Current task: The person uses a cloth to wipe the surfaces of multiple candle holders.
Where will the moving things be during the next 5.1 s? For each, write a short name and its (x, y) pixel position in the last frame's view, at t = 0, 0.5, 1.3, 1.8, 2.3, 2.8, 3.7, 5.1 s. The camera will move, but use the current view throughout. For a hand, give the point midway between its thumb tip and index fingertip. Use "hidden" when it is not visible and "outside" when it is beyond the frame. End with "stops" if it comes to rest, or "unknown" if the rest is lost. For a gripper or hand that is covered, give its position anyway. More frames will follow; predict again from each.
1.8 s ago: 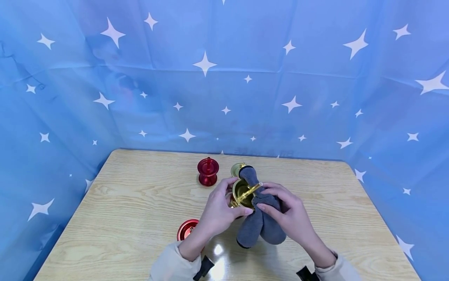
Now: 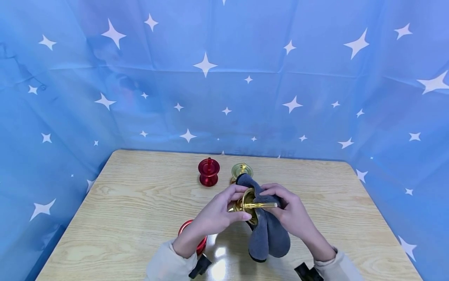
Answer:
gray cloth: (267, 224) (267, 226) (263, 212) (261, 223) (268, 218) (264, 222) (265, 217) (266, 223)
gold candle holder: (248, 206) (252, 199) (250, 209) (245, 200) (250, 209) (247, 201) (245, 197) (245, 193)
left hand: (257, 203) (257, 194) (258, 208) (252, 198) (257, 205) (255, 198) (255, 196) (252, 191)

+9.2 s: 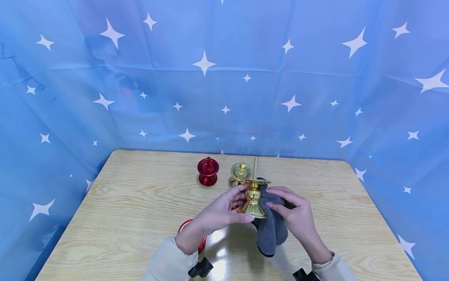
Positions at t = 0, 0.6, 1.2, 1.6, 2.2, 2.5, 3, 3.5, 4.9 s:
gray cloth: (270, 220) (268, 221) (267, 220) (267, 223) (266, 220) (269, 222) (272, 225) (275, 227) (288, 223)
gold candle holder: (253, 195) (247, 197) (248, 196) (252, 196) (248, 196) (252, 197) (251, 203) (252, 210) (242, 241)
left hand: (257, 200) (255, 201) (254, 201) (254, 201) (258, 202) (252, 201) (253, 190) (255, 203) (245, 241)
right hand: (272, 198) (267, 202) (264, 200) (270, 198) (264, 200) (270, 199) (270, 206) (273, 213) (292, 206)

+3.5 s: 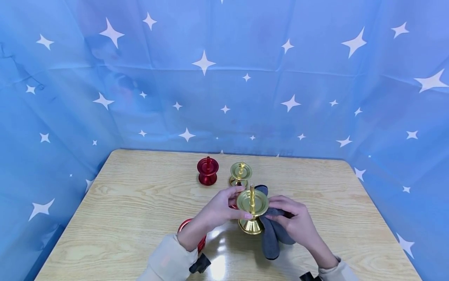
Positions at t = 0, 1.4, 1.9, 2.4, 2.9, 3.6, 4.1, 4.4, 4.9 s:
gray cloth: (274, 226) (288, 222) (287, 222) (287, 222) (286, 223) (281, 202) (264, 199) (262, 204) (261, 208)
gold candle holder: (252, 209) (242, 240) stops
red candle holder: hidden (239, 200) (239, 200) (239, 200) (239, 202) (243, 195) (245, 192) (246, 195) (245, 199)
left hand: (255, 202) (245, 241) (240, 212) (238, 198) (239, 201) (244, 191) (247, 187) (248, 190) (251, 192)
right hand: (272, 212) (292, 205) (291, 205) (289, 206) (288, 207) (290, 189) (268, 192) (260, 194) (256, 199)

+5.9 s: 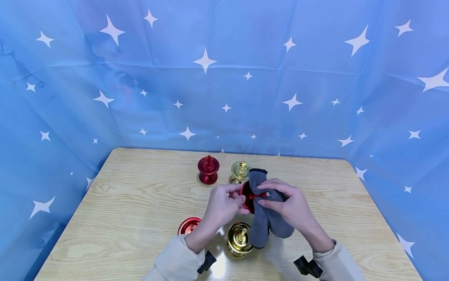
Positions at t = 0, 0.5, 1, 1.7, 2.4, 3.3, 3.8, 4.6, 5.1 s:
gray cloth: (267, 211) (277, 206) (264, 208) (273, 215) (264, 199) (262, 196) (264, 206) (262, 209) (267, 209)
red candle holder: (248, 197) (251, 196) (247, 202) (250, 206) (247, 188) (250, 195) (247, 189) (244, 195) (252, 187)
left hand: (251, 193) (250, 190) (252, 190) (254, 198) (248, 187) (253, 189) (249, 183) (247, 182) (254, 186)
right hand: (263, 195) (277, 188) (261, 199) (268, 201) (266, 192) (268, 193) (268, 193) (264, 195) (272, 185)

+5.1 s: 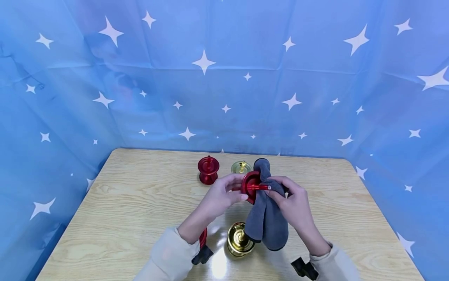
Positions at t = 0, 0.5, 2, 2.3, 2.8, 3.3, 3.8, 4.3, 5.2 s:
gray cloth: (267, 209) (262, 219) (263, 220) (265, 207) (269, 211) (275, 202) (270, 218) (274, 211) (270, 212)
red candle holder: (251, 187) (251, 184) (247, 193) (249, 202) (246, 201) (242, 177) (249, 187) (255, 182) (253, 184)
left hand: (254, 186) (250, 184) (250, 191) (254, 195) (249, 192) (239, 172) (247, 177) (255, 180) (257, 191)
right hand: (272, 185) (270, 191) (268, 196) (268, 194) (268, 194) (282, 194) (273, 196) (279, 185) (276, 184)

